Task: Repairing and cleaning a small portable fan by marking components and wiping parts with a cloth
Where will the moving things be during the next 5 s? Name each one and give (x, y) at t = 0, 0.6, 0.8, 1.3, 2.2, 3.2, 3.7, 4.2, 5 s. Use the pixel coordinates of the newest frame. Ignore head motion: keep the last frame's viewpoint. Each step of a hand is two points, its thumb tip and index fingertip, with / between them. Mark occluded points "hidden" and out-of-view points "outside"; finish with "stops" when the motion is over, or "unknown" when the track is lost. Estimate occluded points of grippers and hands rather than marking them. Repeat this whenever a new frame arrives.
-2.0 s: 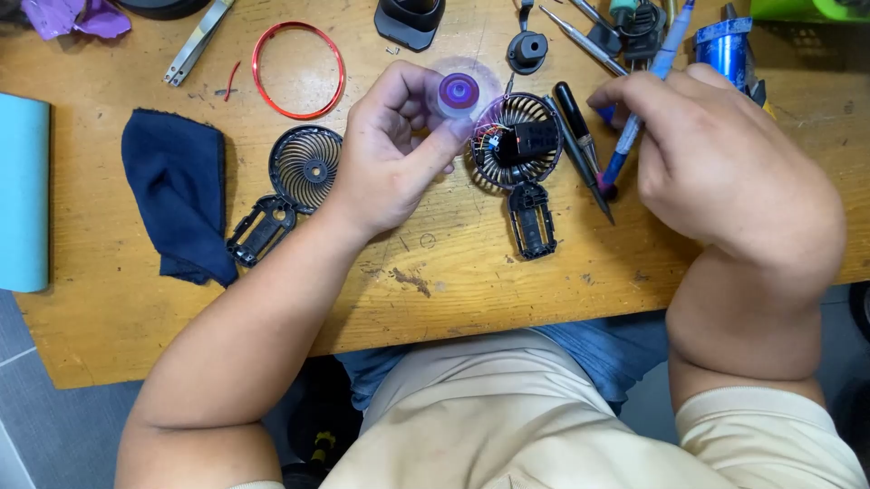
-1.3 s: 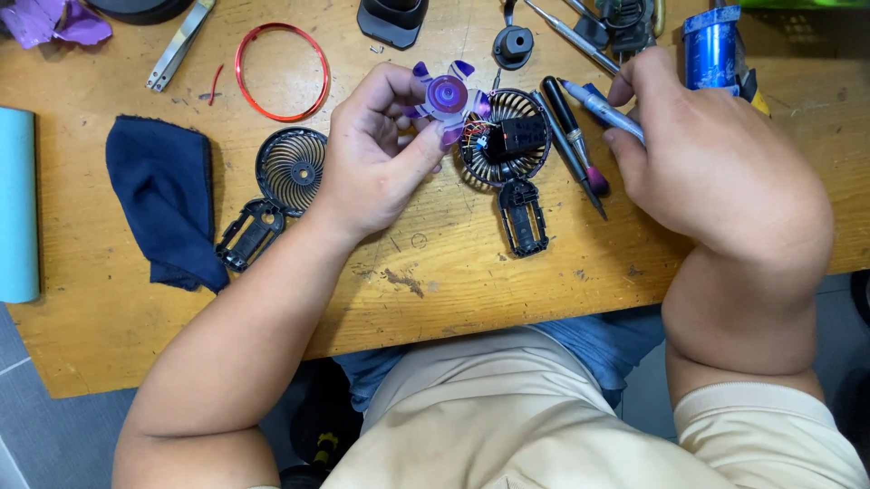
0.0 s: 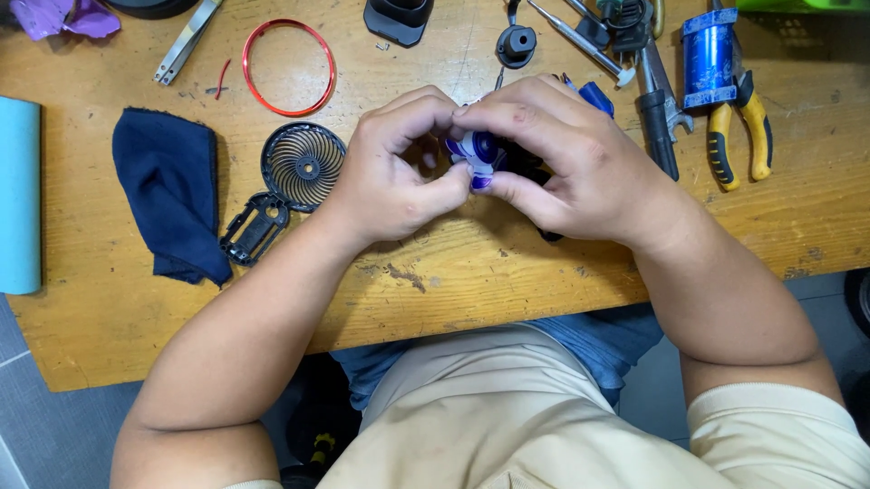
purple translucent fan blade: (478, 149) (507, 165) (654, 44) (572, 82) (531, 119) (520, 132) (518, 135) (516, 134) (486, 115)
small silver motor: hidden (472, 159) (466, 131) (472, 131) (478, 137) (482, 143) (482, 144) (482, 140) hidden
left hand: (465, 167)/(467, 147) (477, 172)/(475, 154) (469, 149)/(461, 131) (477, 148)/(473, 126) (484, 152)/(481, 124) (488, 155)/(486, 130) (488, 154)/(487, 132) (485, 151)/(489, 120) (464, 140)/(469, 104)
right hand: (476, 178)/(462, 119) (503, 169)/(485, 143) (621, 53)/(651, 10) (567, 76)/(570, 63) (530, 107)/(515, 81) (518, 115)/(502, 88) (520, 120)/(512, 78) (518, 114)/(521, 98) (605, 49)/(614, 20)

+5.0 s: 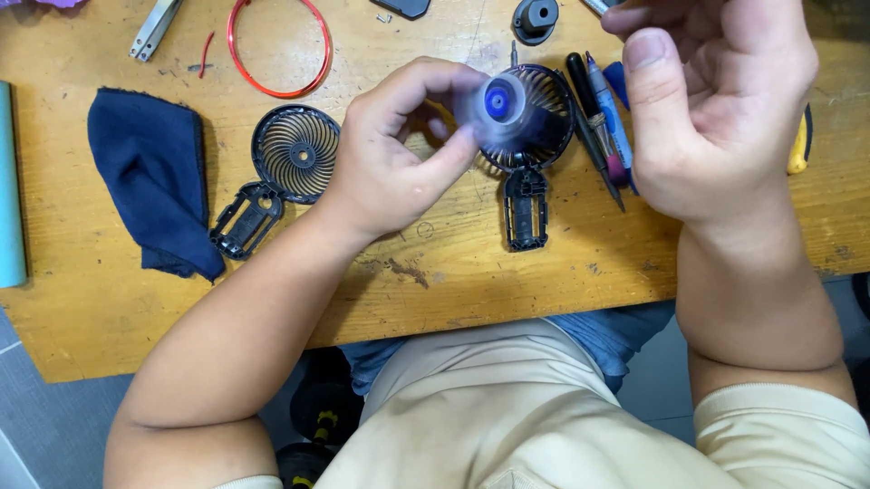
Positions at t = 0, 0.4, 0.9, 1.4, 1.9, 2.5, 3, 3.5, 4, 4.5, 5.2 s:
blue marker pen: (610, 120) (610, 120) (610, 120) (610, 120) (610, 120) (610, 120) (607, 110) (664, 114) (673, 181) (621, 173) (615, 175)
purple translucent fan blade: (499, 102) (489, 109) (484, 125) (479, 141) (496, 126) (491, 119) (490, 125) (498, 125) stops
left hand: (474, 129)/(480, 89) (481, 125)/(481, 86) (479, 129)/(481, 96) (476, 138)/(487, 102) (484, 136)/(488, 100) (485, 131)/(484, 91) (492, 139)/(485, 100) (486, 139)/(493, 98) (489, 138)/(495, 102) (497, 136)/(496, 106) (496, 137)/(499, 107)
right hand: (643, 29)/outside (595, 91)/(587, 54) (449, 232)/(451, 117) (428, 215)/(483, 78) (456, 206)/(510, 63) (687, 19)/(697, 14) (616, 137)/(620, 91) (711, 99)/(643, 84) (577, 188)/(574, 135) (546, 175)/(540, 129) (542, 177)/(536, 131)

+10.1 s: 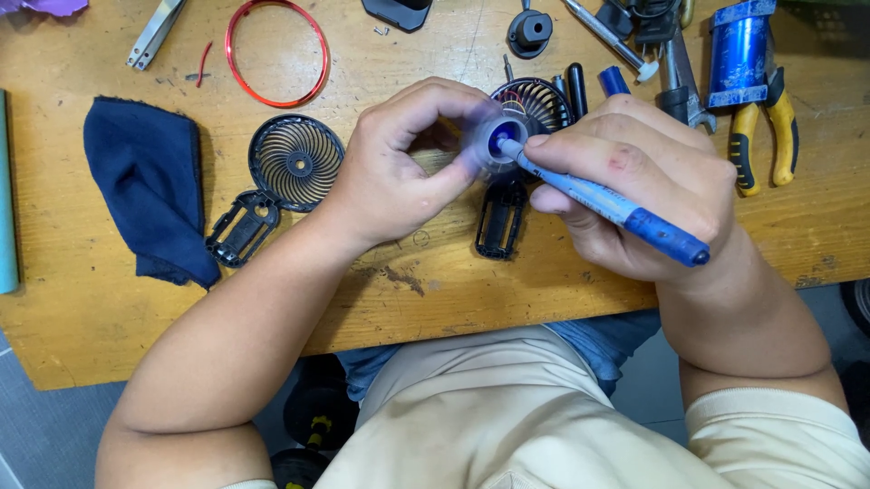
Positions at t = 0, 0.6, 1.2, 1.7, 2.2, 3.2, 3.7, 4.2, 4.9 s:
blue marker pen: (602, 200) (598, 202) (601, 199) (605, 201) (621, 197) (601, 194) stops
right hand: (535, 199)/(525, 150) (532, 199)/(523, 154) (535, 194)/(529, 144) (537, 197)/(531, 148) (551, 194)/(541, 143) (535, 199)/(524, 150) stops

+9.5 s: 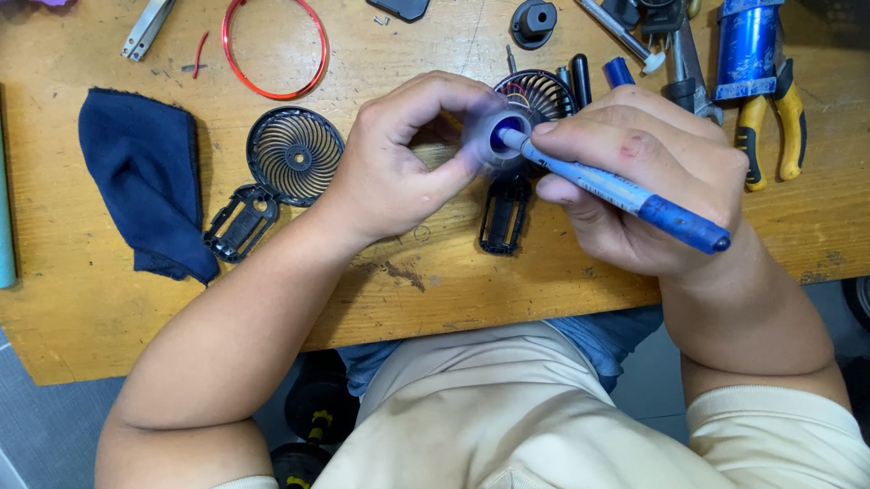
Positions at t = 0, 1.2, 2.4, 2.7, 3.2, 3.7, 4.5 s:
blue marker pen: (613, 187) (631, 185) (618, 187) (629, 184) (621, 186) (620, 185) (629, 185)
left hand: (493, 141)/(496, 114) (493, 139)/(496, 112) (490, 142)/(500, 112) (496, 139)/(495, 112) (479, 148)/(488, 111) stops
right hand: (540, 191)/(533, 136) (556, 180)/(548, 133) (543, 189)/(536, 138) (553, 181)/(548, 133) (544, 180)/(541, 133) (544, 182)/(539, 135) (550, 185)/(545, 142)

